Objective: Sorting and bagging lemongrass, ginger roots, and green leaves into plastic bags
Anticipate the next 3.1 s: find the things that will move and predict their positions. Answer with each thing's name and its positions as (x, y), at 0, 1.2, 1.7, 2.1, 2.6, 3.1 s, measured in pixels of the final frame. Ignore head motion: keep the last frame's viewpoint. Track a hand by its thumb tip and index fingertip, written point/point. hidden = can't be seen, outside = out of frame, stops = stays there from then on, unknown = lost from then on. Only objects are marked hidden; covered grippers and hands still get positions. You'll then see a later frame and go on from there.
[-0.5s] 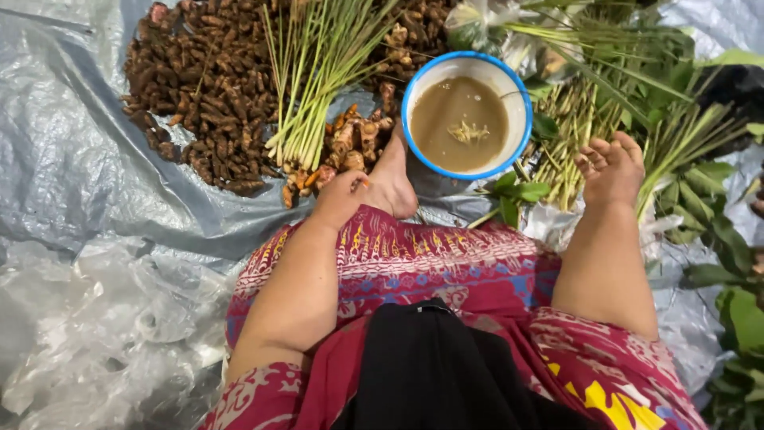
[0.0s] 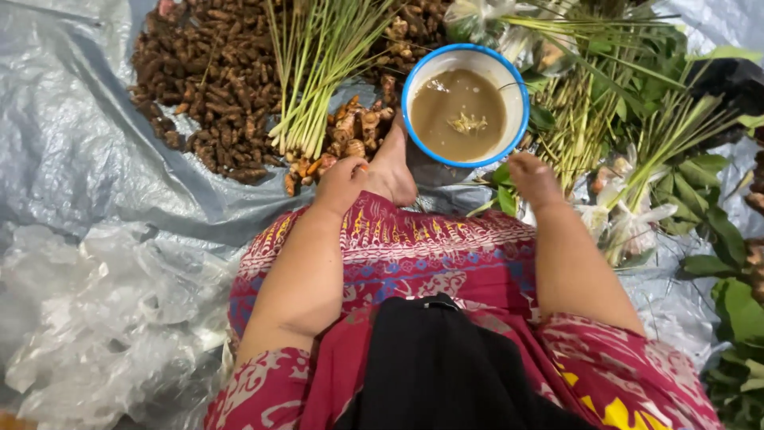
empty clear plastic bag: hidden (194, 246) (377, 155) (409, 184) (412, 201) (408, 197)
left hand: (360, 169)/(367, 162) (170, 235)/(168, 237) (342, 167)/(336, 154) (423, 227)/(438, 206) (370, 207)/(371, 190) (373, 218)/(371, 233)
right hand: (506, 169)/(505, 164) (433, 187)/(429, 181) (441, 188)/(458, 152) (428, 212)/(439, 180) (457, 199)/(452, 183) (438, 205)/(432, 196)

